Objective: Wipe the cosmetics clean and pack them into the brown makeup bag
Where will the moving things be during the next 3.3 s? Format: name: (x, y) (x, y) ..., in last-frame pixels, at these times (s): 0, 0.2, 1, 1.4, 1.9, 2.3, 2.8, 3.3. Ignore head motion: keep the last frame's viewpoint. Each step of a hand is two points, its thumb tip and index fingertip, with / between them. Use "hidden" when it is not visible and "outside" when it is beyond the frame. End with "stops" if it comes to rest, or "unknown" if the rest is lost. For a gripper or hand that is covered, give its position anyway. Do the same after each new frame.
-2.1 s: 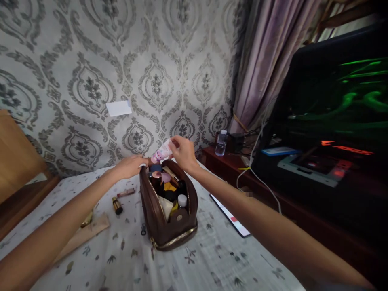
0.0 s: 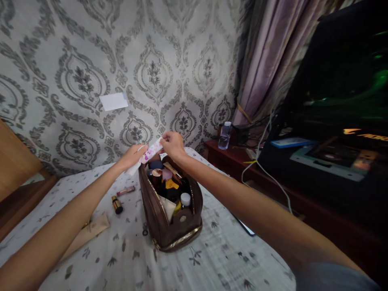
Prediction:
pink and white tube with pink cap: (153, 150) (152, 152) (149, 160) (147, 161) (165, 148) (192, 179) (187, 201) (195, 197)
white wipe: (135, 167) (134, 168) (133, 168) (132, 169) (132, 174) (171, 212) (192, 182) (152, 237)
left hand: (149, 145)/(144, 153) (150, 146)/(144, 155) (144, 148)/(144, 155) (142, 151)/(141, 157) (143, 159)/(145, 160) (172, 209)/(170, 209) (190, 212)/(201, 189) (195, 208)/(190, 204)

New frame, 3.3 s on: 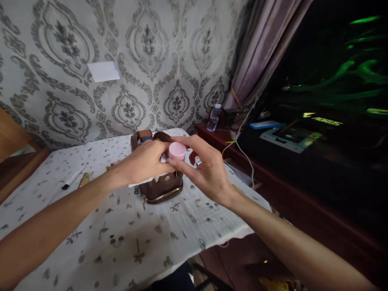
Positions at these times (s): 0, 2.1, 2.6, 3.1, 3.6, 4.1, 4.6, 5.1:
pink and white tube with pink cap: (176, 153) (164, 171) (164, 171) (163, 172) (164, 172) (163, 175) (163, 174) (165, 171)
white wipe: (143, 181) hidden hidden (154, 158) (146, 153) (130, 174) (126, 181) (68, 180)
pale gold tube with white cap: hidden (154, 168) (153, 160) (155, 169) (155, 166) stops
left hand: (176, 162)/(173, 161) (155, 157)/(145, 163) (157, 141)/(152, 147) (162, 160)/(153, 167) (155, 152)/(159, 154) (145, 164)/(141, 156) (139, 169)/(136, 159) (74, 175)/(71, 173)
right hand: (169, 159)/(170, 142) (166, 169)/(165, 175) (165, 170)/(165, 176) (164, 169)/(164, 174) (164, 169)/(162, 169) (156, 163)/(162, 172) (158, 164)/(157, 160) (127, 205)/(119, 209)

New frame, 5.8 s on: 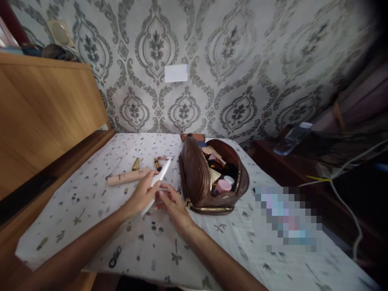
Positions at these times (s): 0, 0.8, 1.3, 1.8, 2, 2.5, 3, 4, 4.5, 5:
white wipe: (149, 204) (160, 194) (145, 192) (142, 194) (150, 206) (140, 193) (146, 192) (157, 190) (143, 177) (156, 191)
slim white tube with black cap: (162, 171) (171, 178) (153, 196) (151, 189) (154, 184) (148, 192) (146, 184) (161, 180) (150, 185) (162, 184)
left hand: (159, 178)/(159, 174) (165, 189)/(166, 182) (154, 173)/(151, 170) (145, 166)/(149, 169) (156, 177)/(160, 175) (148, 166)/(145, 172) unknown
right hand: (159, 190)/(157, 187) (163, 194)/(162, 191) (156, 211)/(152, 203) (152, 203)/(158, 205) (159, 198)/(159, 201) (151, 200)/(155, 205) (153, 201)/(153, 198) (161, 202)/(160, 204) (154, 200)/(158, 194) (163, 192)/(163, 193)

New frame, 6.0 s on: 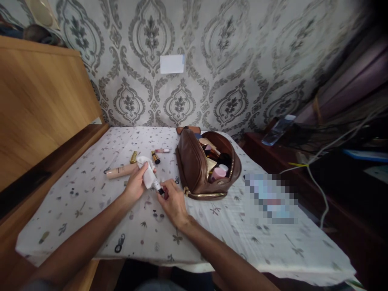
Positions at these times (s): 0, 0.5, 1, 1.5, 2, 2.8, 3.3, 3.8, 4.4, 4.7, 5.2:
white wipe: (147, 173) (153, 185) (150, 194) (150, 174) (180, 149) (188, 141) (182, 137) (178, 137) (183, 137) (184, 138) (181, 137)
slim white tube with black cap: (156, 184) (159, 167) (160, 186) (167, 184) (236, 159) (196, 130) (191, 132) (198, 128) (198, 129) (200, 128) (222, 128)
left hand: (151, 162)/(149, 165) (161, 176)/(159, 176) (160, 190)/(160, 184) (157, 166)/(151, 171) (188, 142)/(188, 139) (185, 143)/(195, 139) (186, 139)/(187, 133) (185, 138)/(184, 134) (188, 139)/(188, 133) stops
right hand: (160, 193)/(158, 189) (162, 188)/(160, 179) (166, 181)/(163, 187) (177, 195)/(168, 189) (253, 174)/(251, 167) (199, 124)/(196, 126) (192, 133)/(190, 135) (199, 124)/(201, 124) (200, 126)/(200, 126) (205, 123)/(204, 125) (231, 120)/(228, 123)

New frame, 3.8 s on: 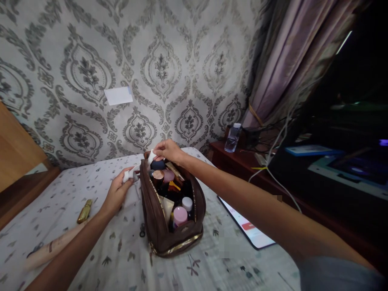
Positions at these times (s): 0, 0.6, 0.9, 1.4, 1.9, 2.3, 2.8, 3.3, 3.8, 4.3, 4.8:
white wipe: (128, 175) (134, 174) (135, 174) (132, 175) (131, 167) (137, 167) (152, 157) (134, 166) (137, 158) (132, 172) (128, 184)
slim white tube with black cap: (152, 158) (153, 158) (153, 157) (173, 154) (161, 151) (157, 151) (156, 156) (154, 158) (152, 160) hidden hidden
left hand: (135, 176)/(137, 168) (139, 176)/(141, 166) (140, 177)/(143, 165) (138, 178)/(141, 166) (138, 168)/(141, 161) (149, 166)/(144, 164) (152, 162)/(150, 163) (148, 155)/(145, 156) (147, 159)/(146, 160) (143, 159)/(142, 161) (141, 170)/(142, 167)
right hand: (153, 153)/(152, 154) (155, 155)/(154, 155) (158, 151)/(156, 154) (179, 145)/(177, 148) (168, 142)/(165, 147) (162, 144)/(160, 148) (158, 154)/(154, 157) (149, 165)/(148, 167) (152, 158)/(151, 161) (149, 166)/(150, 168) (152, 161)/(153, 164)

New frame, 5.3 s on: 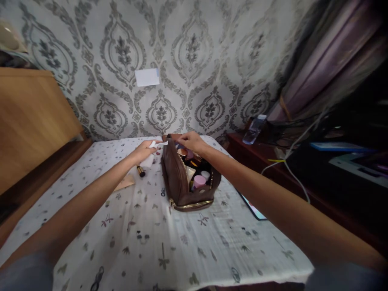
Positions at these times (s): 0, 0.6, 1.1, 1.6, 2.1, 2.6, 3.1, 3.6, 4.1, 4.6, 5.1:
white wipe: (149, 157) (93, 191) (110, 190) (130, 173) (149, 157) (131, 191) (144, 184) (131, 191) (139, 200) (145, 193) (136, 195)
pink lip gloss: (148, 162) (148, 162) (148, 162) (150, 158) (152, 153) (140, 186) (146, 191) (139, 189) (146, 190) (152, 188) (171, 184)
long beige tube: (125, 183) (125, 183) (110, 194) (106, 197) (101, 200) stops
left hand: (160, 149)/(162, 143) (106, 175)/(100, 179) (106, 196)/(104, 193) unknown
right hand: (179, 141)/(178, 147) (140, 208)/(136, 212) (137, 207)/(131, 209) (139, 204)/(135, 204) (145, 191)/(145, 185) (138, 199)/(142, 196) (142, 199)/(145, 198) (140, 198)/(143, 197) (143, 194)/(144, 199) (148, 188)/(149, 190) (174, 185)/(177, 186)

